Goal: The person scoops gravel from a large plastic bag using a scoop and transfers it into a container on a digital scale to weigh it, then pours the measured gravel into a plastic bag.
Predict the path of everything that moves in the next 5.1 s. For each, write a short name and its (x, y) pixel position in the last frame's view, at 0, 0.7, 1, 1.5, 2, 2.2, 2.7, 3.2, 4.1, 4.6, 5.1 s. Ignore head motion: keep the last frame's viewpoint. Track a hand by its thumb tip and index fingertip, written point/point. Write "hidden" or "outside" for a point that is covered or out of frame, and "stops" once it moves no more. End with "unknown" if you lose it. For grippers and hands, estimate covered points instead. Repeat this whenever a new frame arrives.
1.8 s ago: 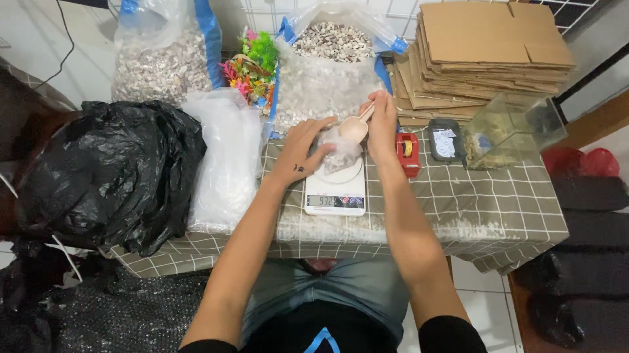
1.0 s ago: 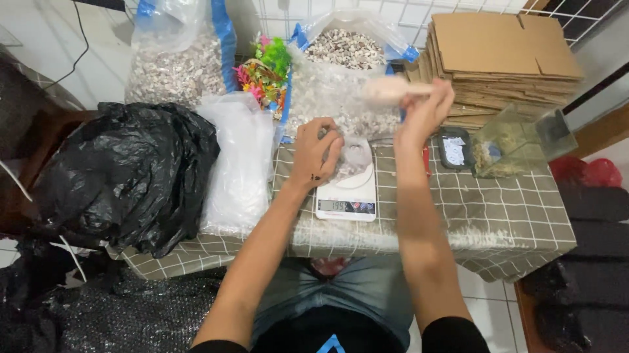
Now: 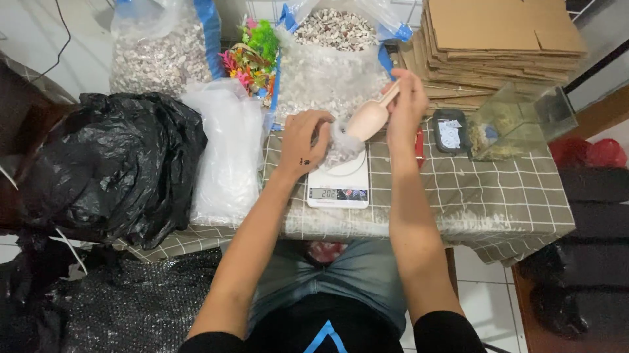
pale pink plastic scoop: (371, 116) (359, 123) (360, 119) (372, 106) (375, 25) (378, 74) (375, 117) (371, 116) (368, 114) (391, 85) (380, 64)
left hand: (329, 121)/(334, 118) (351, 157)/(346, 106) (348, 153)/(350, 122) (336, 138)/(329, 143) (318, 116)/(321, 118) (312, 112)/(317, 112) (313, 129)/(326, 120) (346, 151)/(338, 129) (335, 138)/(349, 130) (323, 120)/(325, 128) (313, 115)/(317, 120)
right hand: (404, 74)/(392, 73) (381, 76)/(368, 84) (384, 80)/(375, 87) (413, 82)/(402, 88) (379, 35)/(377, 20) (410, 71)/(407, 60) (413, 76)/(397, 77) (407, 79)/(397, 80) (400, 84)/(388, 88) (446, 76)/(436, 73) (398, 69)/(397, 58)

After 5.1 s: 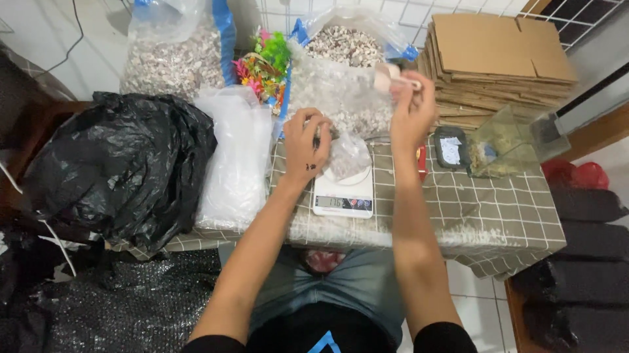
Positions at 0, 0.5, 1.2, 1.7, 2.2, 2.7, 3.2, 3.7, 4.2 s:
pale pink plastic scoop: (391, 78) (387, 121) (374, 131) (368, 134) (385, 124) (365, 38) (394, 118) (373, 134) (372, 135)
left hand: (326, 123)/(329, 128) (339, 133)/(340, 125) (361, 178)/(357, 124) (363, 173)/(360, 131) (340, 133)/(334, 140) (331, 129)/(334, 130) (325, 123)/(329, 122) (345, 142)/(342, 142) (341, 160)/(348, 139)
right hand: (408, 85)/(408, 74) (435, 99)/(425, 96) (414, 101)/(399, 97) (390, 107)/(383, 111) (429, 106)/(418, 107) (375, 45)/(371, 35) (451, 104)/(440, 96) (412, 97)/(397, 96) (413, 104)/(401, 104)

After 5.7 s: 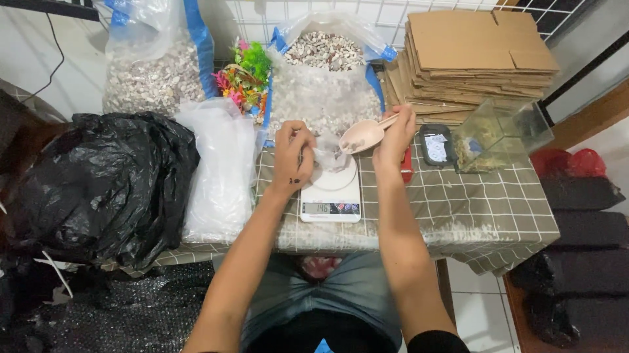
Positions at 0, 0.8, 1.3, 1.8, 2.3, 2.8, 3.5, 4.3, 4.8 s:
pale pink plastic scoop: (367, 133) (351, 69) (368, 98) (374, 101) (361, 54) (352, 61) (375, 81) (374, 143) (375, 144)
left hand: (306, 142)/(311, 149) (299, 132)/(310, 126) (302, 131)/(312, 127) (308, 132)/(317, 129) (316, 90)/(322, 70) (319, 97)/(320, 81) (315, 103)/(323, 88) (285, 143)/(294, 134) (286, 144)/(295, 135)
right hand: (410, 105)/(396, 110) (370, 79)/(364, 69) (419, 96)/(402, 97) (427, 98)/(409, 100) (388, 58)/(379, 52) (380, 68)/(369, 63) (430, 84)/(412, 79) (428, 133)/(408, 135) (435, 136)/(413, 137)

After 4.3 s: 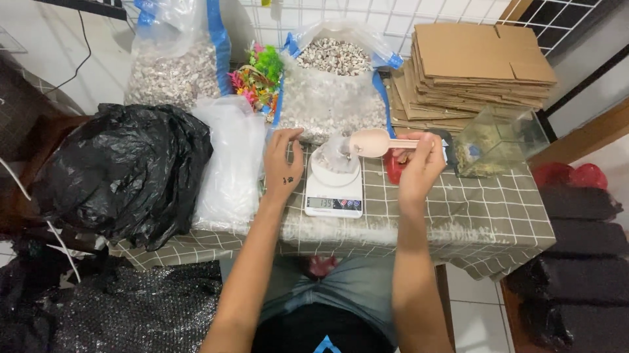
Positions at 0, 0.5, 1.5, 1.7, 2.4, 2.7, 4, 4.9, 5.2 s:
pale pink plastic scoop: (378, 143) (380, 145) (379, 146) (377, 147) (372, 150) (384, 142) (353, 68) (360, 69) (377, 86)
left hand: (294, 140)/(303, 131) (295, 141)/(305, 132) (298, 142)/(308, 134) (304, 137)/(314, 130) (310, 146)/(318, 138) (308, 145)/(317, 138) (328, 110)/(339, 92) (328, 112)/(338, 97) (327, 112)/(336, 98)
right hand: (430, 135)/(411, 137) (436, 138)/(416, 139) (435, 145)/(415, 144) (433, 144)/(412, 144) (418, 150)/(398, 150) (431, 154)/(416, 147) (369, 79)/(367, 76) (379, 78)/(375, 72) (405, 88)/(404, 86)

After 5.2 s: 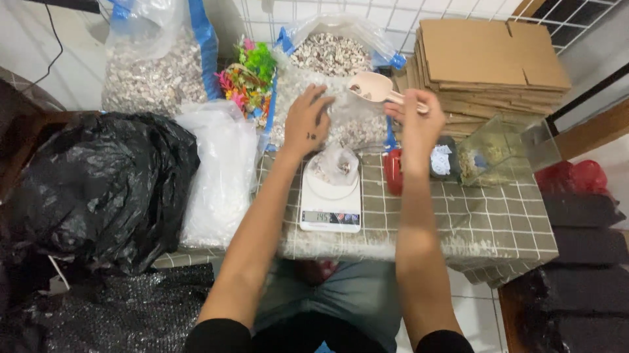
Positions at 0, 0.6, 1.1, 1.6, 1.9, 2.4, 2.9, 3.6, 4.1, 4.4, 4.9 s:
pale pink plastic scoop: (378, 89) (376, 161) (377, 161) (383, 159) (383, 156) (367, 62) (391, 148) (366, 162) (374, 164) (362, 168) (364, 164)
left hand: (324, 114)/(333, 99) (298, 160)/(312, 151) (289, 163)/(303, 155) (289, 163)/(303, 155) (289, 163)/(304, 155) (303, 149)/(316, 139) (297, 159)/(309, 151) (322, 174)/(327, 153) (325, 186)/(343, 162) (321, 179)/(326, 176) (322, 180)/(328, 177)
right hand: (410, 92)/(407, 90) (415, 154)/(410, 155) (417, 157)/(412, 159) (427, 156)/(422, 158) (429, 155)/(426, 157) (375, 63)/(379, 58) (428, 147)/(447, 136) (400, 157)/(409, 146) (414, 163)/(424, 153) (385, 168)/(393, 154) (403, 161)/(411, 150)

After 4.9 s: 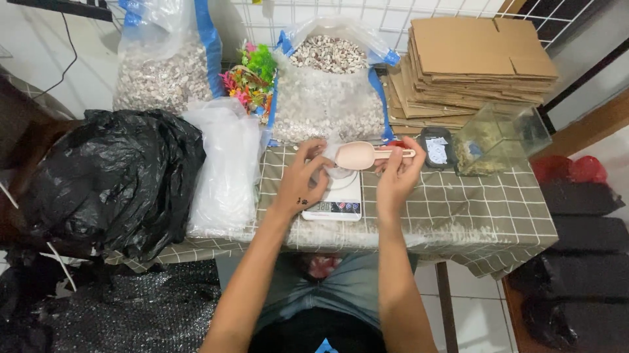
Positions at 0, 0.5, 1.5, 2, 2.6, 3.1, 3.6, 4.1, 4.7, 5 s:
pale pink plastic scoop: (364, 155) (364, 157) (367, 61) (399, 135) (411, 148) (411, 149) (411, 151) (388, 159) (366, 163) (360, 163)
small clear plastic bag of gravel: (336, 162) (336, 162) (334, 160) (340, 164) (336, 142) (343, 155) (343, 155) (346, 155) (345, 158) (343, 160)
left hand: (324, 170)/(330, 167) (323, 170)/(331, 167) (289, 151)/(302, 152) (347, 179)/(353, 156) (340, 144)/(342, 137) (306, 153)/(305, 139) (315, 155)/(321, 143) (346, 171)/(349, 170) (343, 149)/(340, 149) (328, 153)/(329, 152)
right hand: (401, 150)/(409, 140) (402, 153)/(409, 145) (374, 74)/(372, 59) (452, 138)/(437, 131) (468, 151)/(451, 146) (465, 152)/(450, 147) (465, 153)/(449, 150) (431, 162)/(419, 159) (392, 165)/(386, 164) (385, 168)/(378, 166)

